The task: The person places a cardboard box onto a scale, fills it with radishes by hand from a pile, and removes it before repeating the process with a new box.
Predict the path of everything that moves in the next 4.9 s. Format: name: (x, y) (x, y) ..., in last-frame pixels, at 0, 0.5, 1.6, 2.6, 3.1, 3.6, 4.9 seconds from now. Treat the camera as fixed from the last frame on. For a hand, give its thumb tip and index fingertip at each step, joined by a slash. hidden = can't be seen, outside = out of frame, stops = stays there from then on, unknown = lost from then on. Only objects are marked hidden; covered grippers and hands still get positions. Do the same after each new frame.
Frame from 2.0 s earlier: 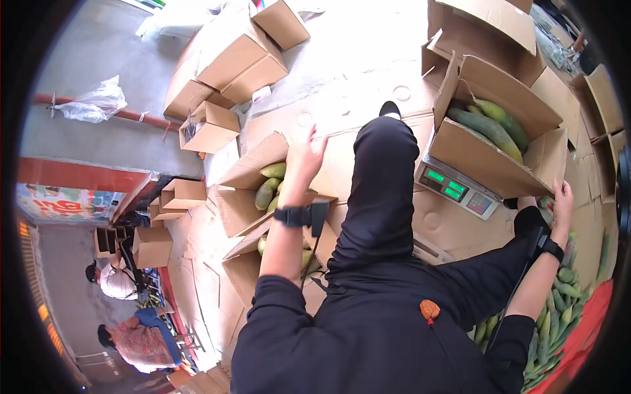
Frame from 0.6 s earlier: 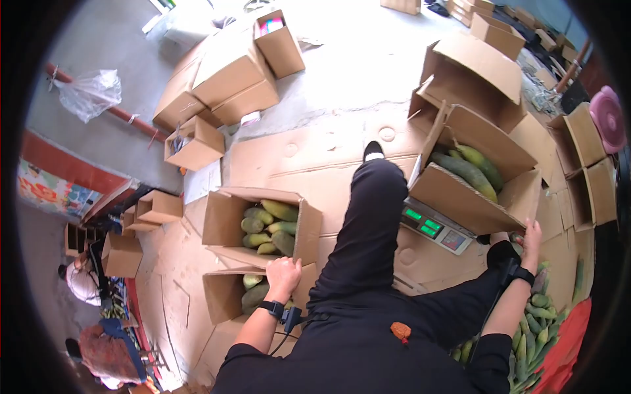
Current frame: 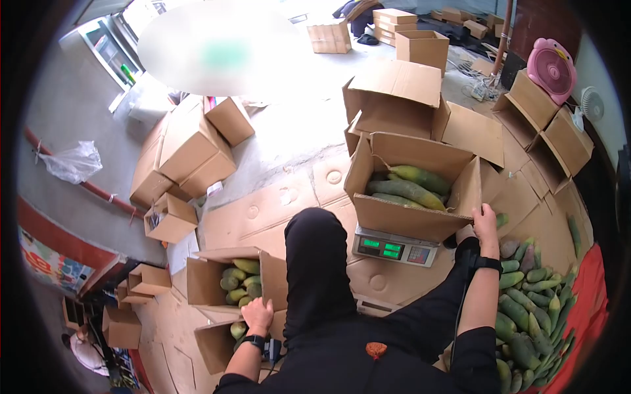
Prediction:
open cardboard box of radishes: (414, 187) (412, 187) (375, 177) (255, 225) (254, 226) (251, 226) (247, 219)
left hand: (271, 301)/(264, 302) (280, 184)/(279, 182) (314, 169)/(306, 176) (209, 228)/(204, 231) (209, 236)/(206, 236) (223, 236)/(215, 236) (399, 89)/(398, 99)
right hand: (474, 208)/(476, 208) (475, 195)/(481, 200) (429, 159)/(439, 172) (299, 202)/(305, 209) (379, 208)/(382, 213) (400, 224)/(400, 223) (426, 210)/(426, 205)

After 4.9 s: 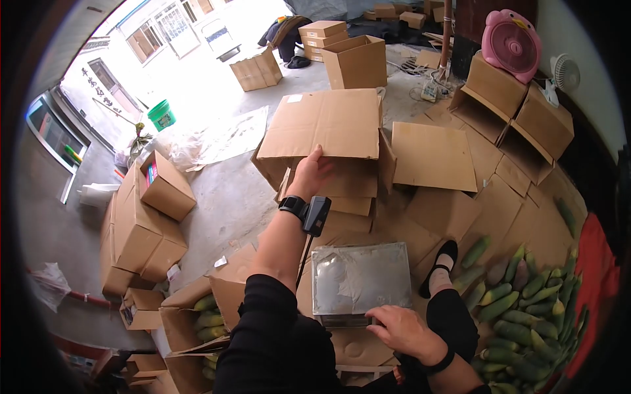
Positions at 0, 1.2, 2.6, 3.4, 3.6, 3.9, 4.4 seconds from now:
open brown cardboard box: (323, 138) (333, 259) (348, 282) (353, 275) (353, 279) (352, 277) (363, 276)
left hand: (318, 144)/(323, 152) (323, 303)/(320, 296) (325, 336)/(323, 326) (329, 329)/(326, 321) (329, 330)/(326, 321) (325, 326)/(324, 318) (332, 329)/(334, 324)
right hand: (371, 327)/(371, 317) (377, 329)/(381, 315) outside/(429, 392) outside outside (447, 389)/(459, 388) (451, 386)/(454, 386)

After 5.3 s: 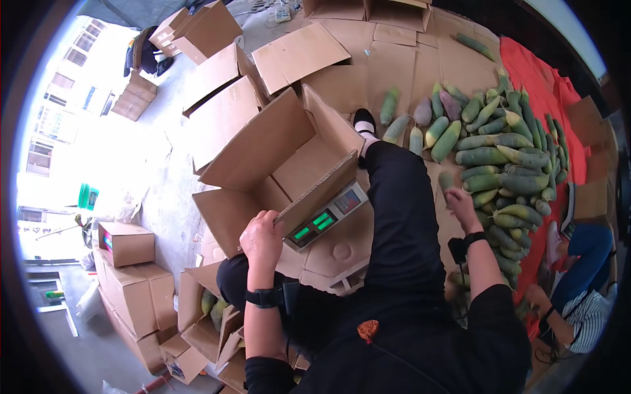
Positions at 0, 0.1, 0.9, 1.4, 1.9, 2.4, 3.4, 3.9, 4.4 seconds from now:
open brown cardboard box: (281, 167) (277, 170) (273, 171) (282, 171) (292, 178) (293, 182) (284, 173) (276, 175) (266, 181)
slim green radish: (447, 184) (442, 158) hidden hidden hidden hidden hidden hidden hidden
small yellow-green radish: hidden hidden hidden hidden (467, 278) (470, 280) hidden hidden (450, 150)
right hand: (448, 195)/(445, 193) (446, 175)/(442, 172) (278, 209)/(274, 213) (296, 191)/(289, 191) (472, 231)/(472, 233) (471, 287)/(471, 286) (453, 284)/(455, 275) (457, 263)/(462, 251) (448, 155)/(453, 138)

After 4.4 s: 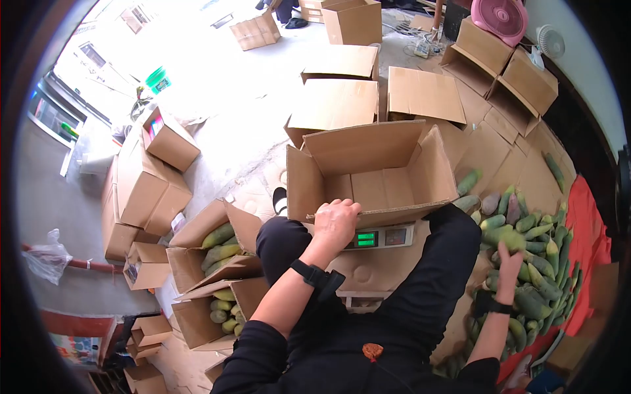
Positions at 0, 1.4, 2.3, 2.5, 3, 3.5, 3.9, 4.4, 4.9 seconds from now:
thick grey-green radish: hidden hidden hidden hidden hidden hidden (488, 284) (472, 168) (342, 186)
right hand: (502, 244)/(511, 234) (490, 274)/(490, 275) unknown

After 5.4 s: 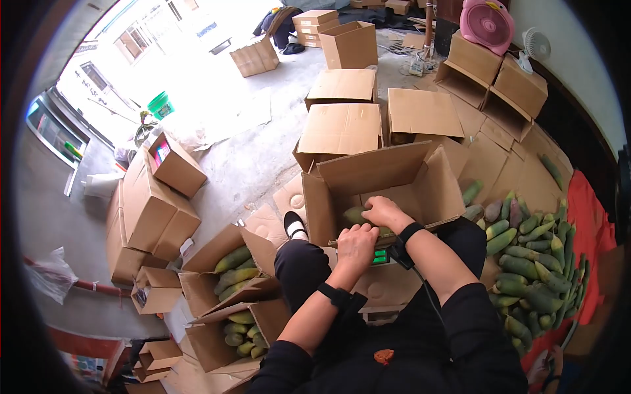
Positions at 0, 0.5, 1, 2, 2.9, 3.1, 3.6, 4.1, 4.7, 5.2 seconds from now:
open brown cardboard box: (383, 195) (395, 194) (403, 204) (403, 202) (401, 200) (403, 197) (396, 195) (398, 193) (399, 199) (404, 200)
curved green radish with yellow tip: (501, 299) (501, 299) (501, 299) (501, 299) (471, 303) (467, 302) (487, 253) (395, 170) (357, 199) (357, 199)
right hand: (362, 214)/(368, 204) (490, 205)/(485, 200) (476, 319)/(474, 323) (482, 300)/(489, 297) (458, 305)/(460, 306) (458, 309)/(460, 308) (493, 269)/(492, 266) (447, 195)/(439, 190) (448, 205)/(444, 196) (499, 290)/(498, 289)

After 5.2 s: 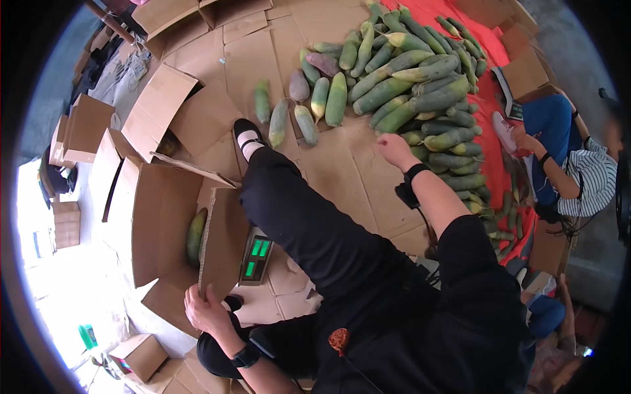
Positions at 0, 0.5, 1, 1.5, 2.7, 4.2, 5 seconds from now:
open brown cardboard box: (187, 236) (187, 229) (183, 227) (174, 249) (174, 255) (177, 229) (170, 250)
green radish with pale tip: (451, 139) (452, 138) (455, 144) (469, 127) hidden (197, 245) (197, 245)
pale grey-green radish: (306, 124) (306, 124) (306, 124) (306, 124) (306, 124) (302, 125) (151, 208)
left hand: (209, 288)/(200, 288) (207, 288)/(198, 288) (207, 287)/(200, 287) (205, 289)/(199, 290) (205, 290)/(200, 290) (202, 284)/(198, 284) (194, 295)/(190, 289)
right hand: (381, 145)/(381, 143) (424, 152)/(426, 143) (430, 156)/(429, 156) (424, 119)/(420, 116) (164, 259)/(158, 259) (299, 139)/(299, 131) (171, 217)/(163, 209)

